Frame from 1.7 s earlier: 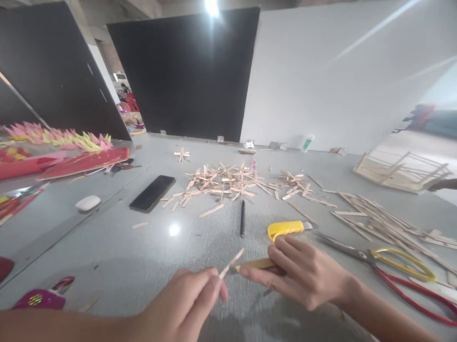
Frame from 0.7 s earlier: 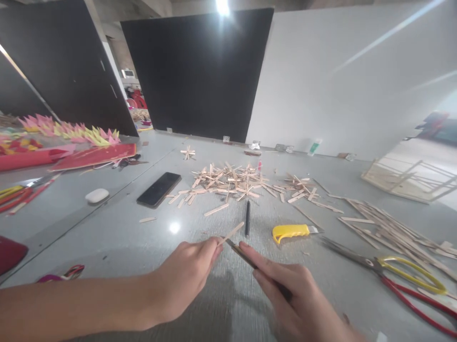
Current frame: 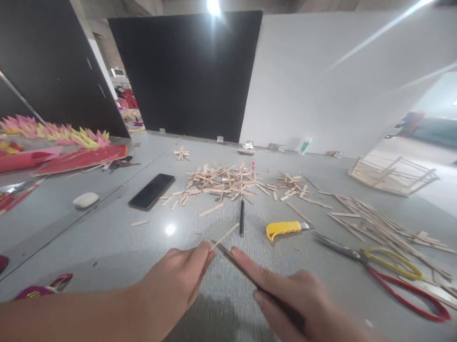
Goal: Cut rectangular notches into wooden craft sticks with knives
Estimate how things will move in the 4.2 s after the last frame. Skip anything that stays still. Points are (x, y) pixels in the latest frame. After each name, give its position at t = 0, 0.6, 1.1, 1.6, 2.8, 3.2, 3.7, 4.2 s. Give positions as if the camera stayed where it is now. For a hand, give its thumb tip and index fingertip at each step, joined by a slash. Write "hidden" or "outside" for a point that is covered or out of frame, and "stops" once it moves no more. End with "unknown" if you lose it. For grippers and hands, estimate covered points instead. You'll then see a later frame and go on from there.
wooden craft stick: (224, 237) (225, 238) (223, 237) (222, 241) (220, 250) (219, 252) (223, 283) (216, 262)
slim gold metal knife: (257, 283) (258, 279) (254, 277) (248, 282) (239, 300) (255, 282) (259, 290) (300, 220)
left hand: (204, 256)/(209, 271) (207, 259)/(203, 280) (204, 260)/(204, 278) (206, 265)/(209, 278) (211, 276)/(206, 296) (231, 265)/(229, 244) (237, 294)/(227, 288) (229, 256)/(228, 260)
right hand: (264, 294)/(240, 252) (256, 291)/(236, 254) (251, 288)/(233, 251) (251, 289)/(230, 253) (242, 314)/(223, 263) (254, 283)/(227, 270) (259, 291)/(247, 311) (303, 219)/(291, 221)

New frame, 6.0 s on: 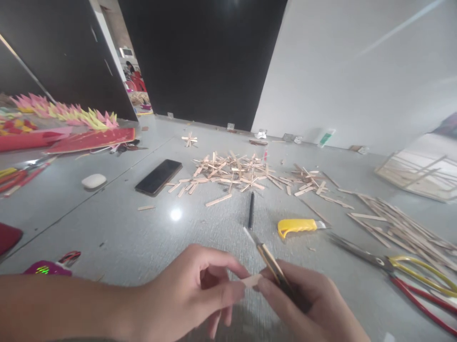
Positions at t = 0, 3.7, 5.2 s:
wooden craft stick: (247, 283) (236, 255) (238, 269)
left hand: (252, 288)/(247, 296) (233, 256)/(220, 276) (230, 269)/(220, 279)

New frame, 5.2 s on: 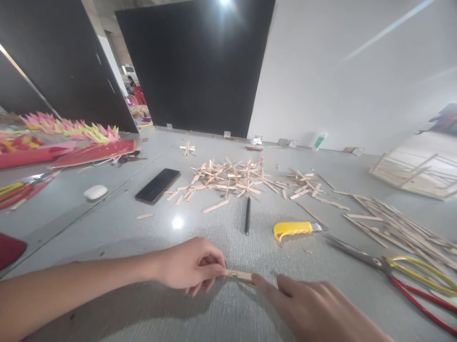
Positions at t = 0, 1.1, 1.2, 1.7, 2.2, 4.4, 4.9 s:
wooden craft stick: (234, 275) (234, 271) (234, 271) (233, 270) (233, 271) (227, 253) (223, 243)
slim gold metal knife: (252, 286) (251, 281) (251, 281) (252, 281) (252, 281) hidden (272, 256)
left hand: (227, 274)/(217, 285) (228, 268)/(214, 281) (229, 265)/(215, 281) (230, 264)/(215, 281) (232, 265)/(215, 280) (227, 266)/(217, 268) (226, 250)/(215, 259)

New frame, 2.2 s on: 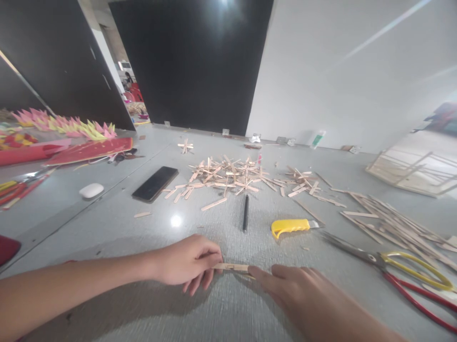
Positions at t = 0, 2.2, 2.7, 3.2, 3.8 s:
wooden craft stick: (231, 268) (225, 250) (221, 240) (224, 228) (213, 215)
slim gold metal knife: (250, 277) hidden (270, 252) (291, 231) (309, 212)
left hand: (230, 262)/(213, 277) (225, 263)/(215, 265) (224, 248)/(213, 257) (221, 238)/(221, 245) (210, 232)/(207, 235)

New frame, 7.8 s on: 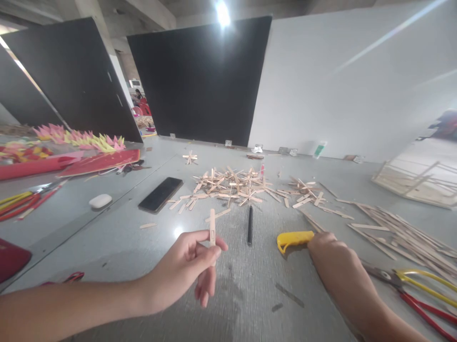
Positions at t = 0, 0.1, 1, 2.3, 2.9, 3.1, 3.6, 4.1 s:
wooden craft stick: (212, 231) (212, 230) (217, 250) (224, 276) (227, 279) (235, 283) (237, 285) (237, 287)
yellow utility knife: (298, 237) (298, 237) (298, 238) (313, 221) (308, 229) (301, 261) (298, 284) (295, 280)
left hand: (223, 244)/(225, 253) (224, 243)/(225, 254) (229, 263)/(224, 282) (210, 296)/(239, 275) (227, 304)/(237, 270) (237, 322)/(244, 280) (237, 325)/(248, 281) (237, 330)/(248, 281)

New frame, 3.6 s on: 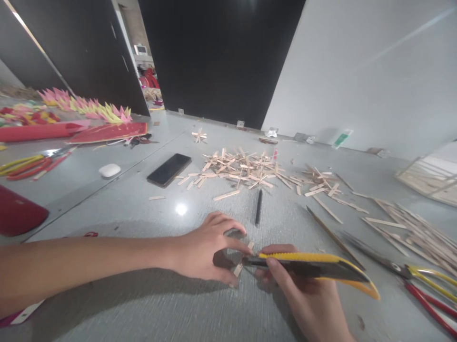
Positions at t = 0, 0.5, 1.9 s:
wooden craft stick: (243, 260) (243, 262) (243, 275)
left hand: (241, 294)/(253, 258) (241, 297)/(254, 258) (242, 311)/(259, 271)

